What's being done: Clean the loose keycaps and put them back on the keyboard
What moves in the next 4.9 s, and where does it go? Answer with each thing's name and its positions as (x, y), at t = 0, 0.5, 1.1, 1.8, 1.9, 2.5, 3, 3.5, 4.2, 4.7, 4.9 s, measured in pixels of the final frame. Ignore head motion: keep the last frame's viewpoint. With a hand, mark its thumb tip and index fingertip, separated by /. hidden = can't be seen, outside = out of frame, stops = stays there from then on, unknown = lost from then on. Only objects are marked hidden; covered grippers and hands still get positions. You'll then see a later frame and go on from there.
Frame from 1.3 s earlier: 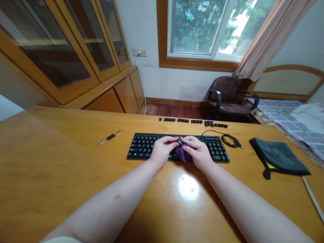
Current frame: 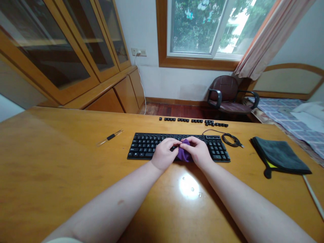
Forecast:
purple cleaning cloth: (184, 152) (185, 153) (188, 148) (188, 148) (190, 148) (189, 147) (195, 151) stops
wide black keycap: (179, 144) (180, 144) (181, 142) (181, 143) (182, 142) (184, 140) (189, 135) (188, 138) stops
left hand: (177, 147)/(182, 145) (178, 146)/(181, 143) (180, 145)/(179, 140) (178, 147)/(178, 147) (177, 148)/(180, 146) (178, 143)/(180, 139) (185, 153)/(183, 139) (185, 155)/(182, 140) unknown
right hand: (181, 145)/(181, 142) (182, 145)/(182, 136) (187, 140)/(185, 134) (180, 147)/(182, 143) (181, 145)/(182, 141) (184, 143)/(183, 138) (193, 138)/(192, 134) (192, 139)/(190, 137) stops

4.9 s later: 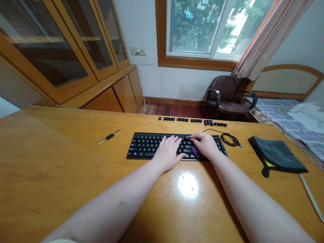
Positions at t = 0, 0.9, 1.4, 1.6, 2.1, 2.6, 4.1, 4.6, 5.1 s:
purple cleaning cloth: (195, 152) (195, 152) hidden hidden hidden (194, 151) (216, 145) stops
small black keycap: hidden hidden hidden hidden hidden hidden (209, 123) (197, 145) (199, 144)
right hand: (192, 138)/(189, 138) (192, 139)/(189, 139) (190, 142)/(187, 141) (189, 143)/(187, 142) (190, 139)/(189, 138) (195, 135)/(199, 140) (209, 125)/(209, 122) (199, 147)/(196, 141) (199, 147)/(198, 141)

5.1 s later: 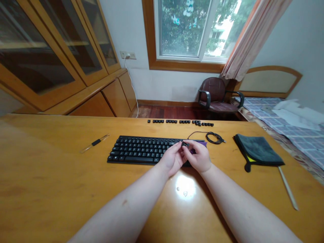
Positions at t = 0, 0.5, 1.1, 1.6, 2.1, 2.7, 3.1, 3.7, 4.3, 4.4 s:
purple cleaning cloth: (200, 142) (202, 142) (189, 141) (185, 147) (186, 150) (186, 148) (185, 148) (185, 147) (186, 144) (186, 144)
right hand: (185, 148)/(183, 142) (190, 146)/(186, 141) (192, 136)/(188, 133) (185, 144)/(179, 139) (184, 145)/(179, 144) (185, 142)/(181, 140) (183, 148)/(180, 143) (183, 148)/(180, 145) (187, 140)/(185, 140) (187, 141)/(184, 140)

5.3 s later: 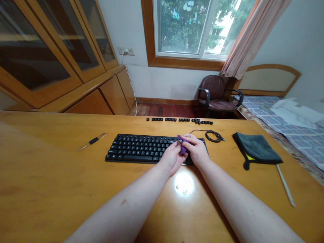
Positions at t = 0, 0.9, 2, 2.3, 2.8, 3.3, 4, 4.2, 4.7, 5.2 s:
purple cleaning cloth: (183, 146) (186, 149) (190, 150) (188, 153) hidden hidden hidden hidden hidden hidden
left hand: (184, 143)/(184, 139) (183, 144)/(184, 144) (175, 140)/(178, 141) (178, 142)/(181, 144) (177, 147)/(178, 139) (177, 147)/(177, 141) (176, 147)/(176, 140) (176, 148)/(178, 142) (177, 148)/(178, 145) (179, 148)/(178, 142)
right hand: (183, 143)/(181, 138) (184, 142)/(182, 140) (186, 140)/(184, 135) (182, 144)/(179, 139) (181, 142)/(179, 140) (181, 144)/(179, 142) (181, 144)/(178, 142) (182, 145)/(178, 143) (183, 146)/(178, 145) (199, 130)/(200, 131)

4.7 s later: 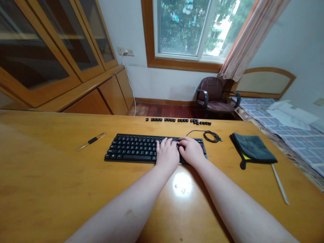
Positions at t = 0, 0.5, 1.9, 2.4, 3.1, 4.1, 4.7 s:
purple cleaning cloth: hidden hidden hidden (193, 142) (186, 138) (182, 148) (183, 150)
small black keycap: hidden hidden (186, 140) (182, 142) (178, 139) (181, 142) (181, 142)
left hand: (176, 148)/(177, 144) (178, 148)/(177, 142) (178, 145)/(181, 139) (178, 145)/(180, 143) (176, 142)/(177, 139) (179, 144)/(184, 142) (179, 144)/(183, 142)
right hand: (181, 146)/(177, 145) (197, 131)/(198, 131) (186, 143)/(186, 139) (184, 146)/(182, 142) (190, 134)/(189, 132) (182, 146)/(180, 138) (183, 146)/(180, 139)

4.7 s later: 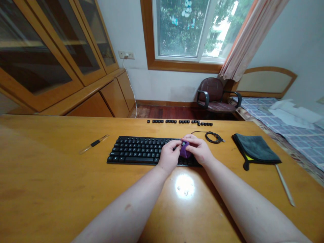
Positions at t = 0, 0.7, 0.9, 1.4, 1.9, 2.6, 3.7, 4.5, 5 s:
purple cleaning cloth: (185, 151) (185, 151) (184, 151) (184, 152) (185, 152) (186, 151) (190, 148) (197, 152) (198, 168)
small black keycap: (183, 144) (182, 141) (182, 142) (183, 144) (182, 144) hidden (184, 142) (204, 130) (185, 139)
left hand: (181, 145)/(185, 144) (181, 144)/(181, 141) (180, 144)/(181, 142) (180, 148)/(181, 148) (180, 147)/(181, 148) (181, 147)/(183, 148) (180, 145)/(182, 142) (194, 160)/(196, 149) (187, 152)/(189, 152)
right hand: (185, 147)/(182, 141) (185, 145)/(181, 138) (183, 146)/(180, 137) (184, 146)/(180, 140) (185, 145)/(179, 141) (184, 141)/(181, 143) (191, 138)/(189, 138) (203, 133)/(205, 129) (186, 139)/(186, 137)

